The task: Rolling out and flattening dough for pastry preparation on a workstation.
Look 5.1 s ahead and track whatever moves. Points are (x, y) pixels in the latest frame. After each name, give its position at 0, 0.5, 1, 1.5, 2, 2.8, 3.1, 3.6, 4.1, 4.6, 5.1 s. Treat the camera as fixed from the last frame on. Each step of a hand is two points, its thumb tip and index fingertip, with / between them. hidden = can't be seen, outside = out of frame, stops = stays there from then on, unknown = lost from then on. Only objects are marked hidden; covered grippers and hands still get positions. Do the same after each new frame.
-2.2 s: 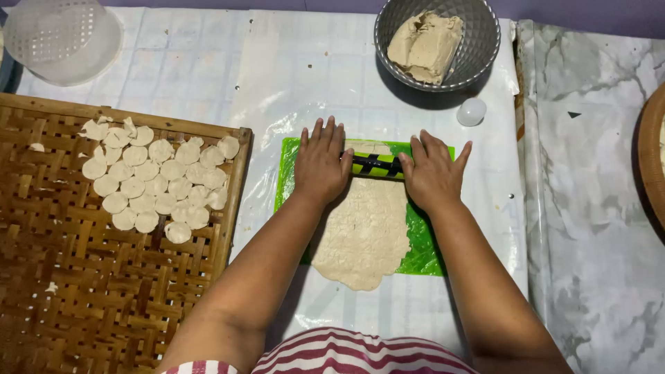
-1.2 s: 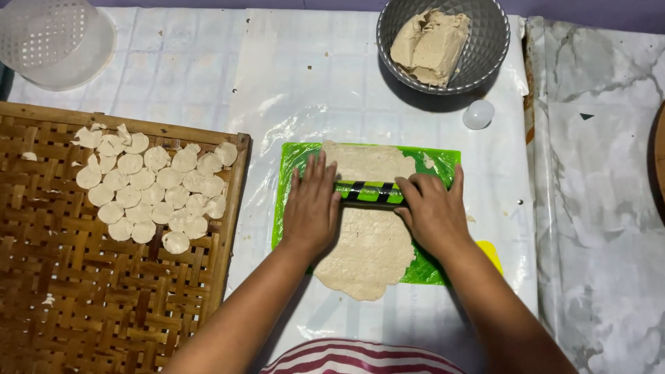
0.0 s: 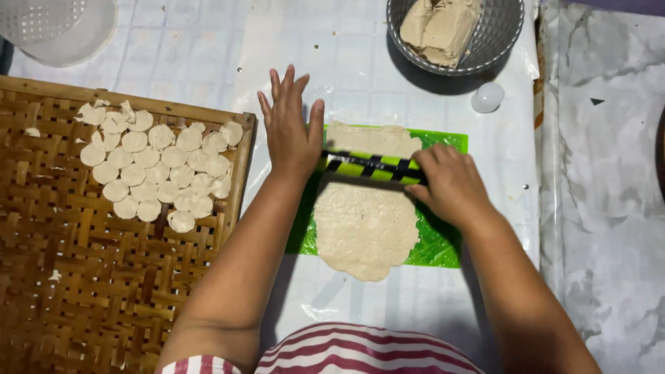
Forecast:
green and black striped rolling pin: (371, 167) (375, 206) (372, 236) (378, 246) (377, 273) (295, 142) (292, 145) stops
yellow plastic spatula: (498, 252) (498, 252) (498, 252) (498, 252) (498, 252) (493, 241) (443, 228) (371, 239) (461, 255) (440, 264) (386, 263)
thin scrap of dough: hidden hidden hidden hidden hidden hidden hidden (351, 323) (351, 323) (362, 282) (340, 277)
left hand: (317, 104)/(306, 82) (344, 171)/(333, 137) (338, 228)/(332, 197) (342, 212)/(335, 183) (348, 284)/(338, 246) (285, 191)/(273, 171) (287, 206)/(290, 187) (285, 203)/(286, 184) stops
right hand: (408, 192)/(415, 161) (404, 178)/(411, 153) (397, 240)/(413, 205) (414, 221)/(423, 193) (408, 275)/(420, 240) (498, 272)/(502, 243) (448, 262)/(447, 240) (361, 264)/(364, 263) (454, 278)/(452, 272) (426, 277)/(443, 276) (373, 277)/(382, 271)

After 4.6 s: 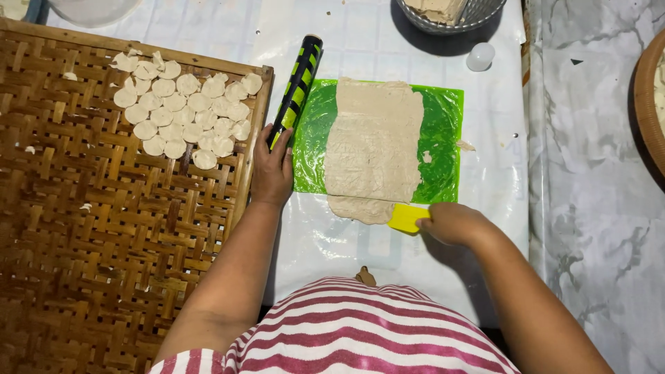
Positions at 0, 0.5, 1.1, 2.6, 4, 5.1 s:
green and black striped rolling pin: (294, 92) (294, 92) (293, 92) (410, 164) (414, 123) (413, 165)
yellow plastic spatula: (431, 221) (380, 213) (440, 179) (498, 153) stops
thin scrap of dough: (361, 210) (341, 204) (413, 149) (414, 139) hidden hidden
left hand: (288, 150)/(290, 130) (287, 149)/(289, 129) (287, 149)/(291, 126) (370, 169)/(382, 142) (395, 121)/(376, 82) (395, 144)/(385, 106)
right hand: (419, 224)/(434, 226) (369, 218)/(377, 217) (438, 194)/(435, 164) (457, 173)/(474, 135) (423, 122)/(446, 93) (430, 154)/(445, 125)

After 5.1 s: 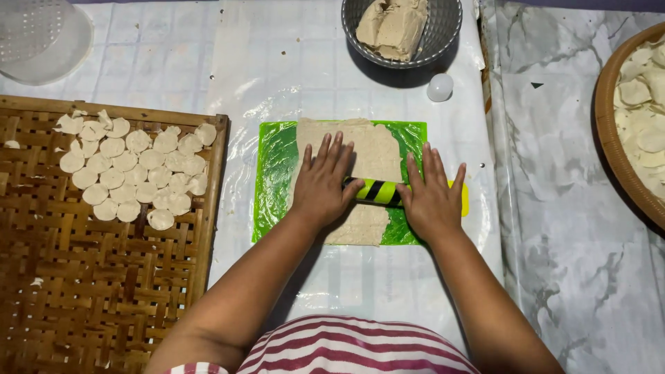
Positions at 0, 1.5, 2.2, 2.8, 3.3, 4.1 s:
green and black striped rolling pin: (387, 193) (290, 125) (271, 137) stops
yellow plastic spatula: (464, 206) (459, 48) (433, 29) (419, 35) (414, 37) (436, 130)
small lump of dough: hidden hidden hidden hidden (384, 35) (400, 106)
left hand: (362, 180)/(349, 142) (284, 158)/(256, 138) (385, 71)/(346, 48) (387, 62)/(344, 44) (387, 65)/(344, 47) (338, 112)/(328, 95)
right hand: (399, 185)/(411, 155) (460, 47)/(463, 47) (427, 27)/(428, 23) (411, 39)/(412, 45) (406, 41)/(408, 50) (429, 130)/(428, 144)

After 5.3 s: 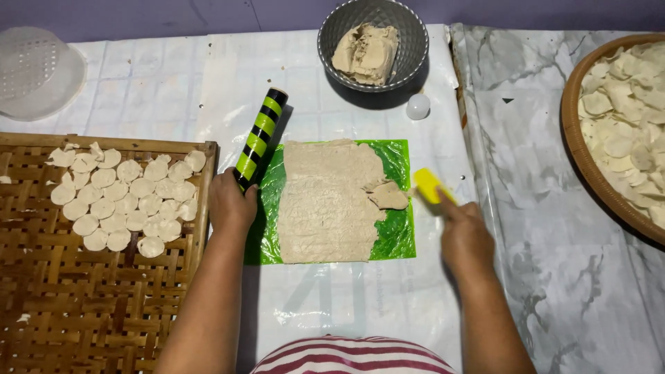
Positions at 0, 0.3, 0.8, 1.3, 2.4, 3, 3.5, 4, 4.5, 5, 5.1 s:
green and black striped rolling pin: (258, 142) (305, 152) (384, 190) (383, 186) (389, 204) (390, 219) (387, 233) (382, 253) (371, 191) (378, 173) (377, 172)
yellow plastic spatula: (447, 206) (539, 214) (547, 224) stops
left hand: (254, 189)/(234, 171) (279, 195)/(263, 165) (362, 201)/(367, 174) (363, 165)/(355, 144) (360, 170)/(348, 138) (358, 186)/(342, 152) (360, 213)/(347, 180) (343, 259)/(346, 232) (352, 193)/(343, 161) (350, 137)/(335, 113) (345, 144)/(334, 118)
right hand: (450, 219)/(436, 195) (533, 219)/(540, 205) (410, 183)/(418, 169) (406, 162)/(413, 142) (422, 162)/(430, 143) (425, 182)/(436, 161) (415, 211)/(419, 185) (425, 275)/(412, 240) (403, 199)/(422, 172) (407, 143)/(421, 123) (416, 155)/(427, 135)

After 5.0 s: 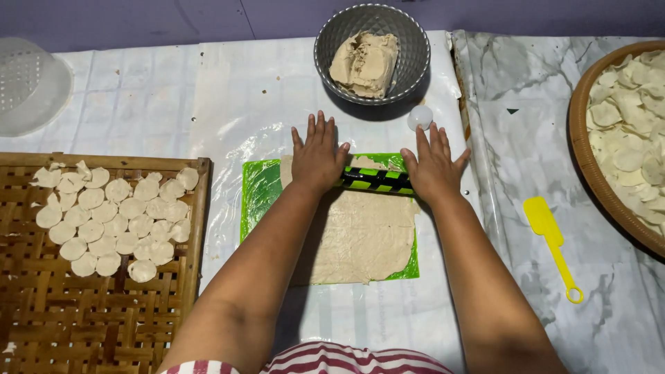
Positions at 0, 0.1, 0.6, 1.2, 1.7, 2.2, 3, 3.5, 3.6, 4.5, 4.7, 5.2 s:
green and black striped rolling pin: (375, 181) (374, 180) (372, 161) (371, 153) (374, 166) (373, 134) (385, 169) (393, 146) (388, 186) (377, 241) (376, 251) (378, 262)
left hand: (345, 146)/(329, 120) (339, 154)/(327, 126) (346, 145)/(334, 129) (332, 141)/(329, 122) (345, 161)/(335, 136) (338, 104)/(326, 88) (372, 169)/(350, 130) (356, 153)/(359, 122) (352, 196)/(351, 164) (352, 231)/(340, 199) (354, 253)/(342, 218) (328, 269)/(341, 245)
right hand: (405, 150)/(420, 128) (413, 163)/(426, 142) (390, 150)/(407, 141) (405, 173)/(407, 145) (403, 158)/(412, 154) (401, 148)/(413, 130) (409, 153)/(420, 131) (423, 173)/(437, 148) (419, 210)/(430, 181) (403, 228)/(407, 197) (402, 249)/(410, 213) (425, 280)/(420, 252)

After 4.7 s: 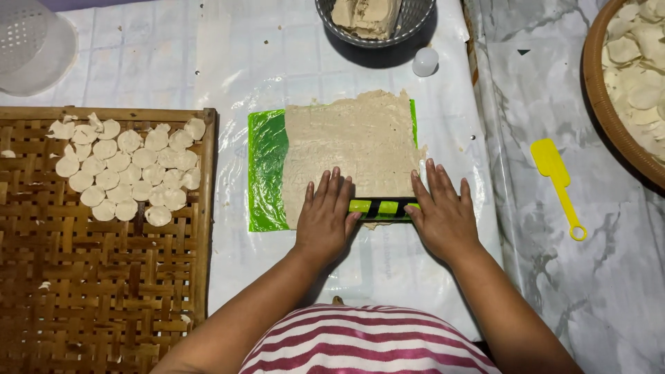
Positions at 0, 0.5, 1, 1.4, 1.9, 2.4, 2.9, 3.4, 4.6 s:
green and black striped rolling pin: (380, 210) (382, 219) (376, 182) (376, 180) (373, 146) (370, 114) (362, 99) (353, 131) (352, 132)
left hand: (359, 211)/(347, 178) (334, 227)/(346, 202) (354, 170)/(342, 142) (354, 176)/(343, 146) (333, 159)/(337, 132) (340, 96)/(329, 76) (322, 55)/(309, 42) (317, 131)/(306, 107) (304, 80)/(286, 54)
right hand: (407, 207)/(414, 173) (429, 236)/(424, 208) (399, 170)/(416, 142) (396, 175)/(410, 143) (415, 164)/(414, 139) (396, 92)/(406, 88) (401, 114)/(399, 88) (382, 147)/(384, 118) (384, 152)/(388, 129)

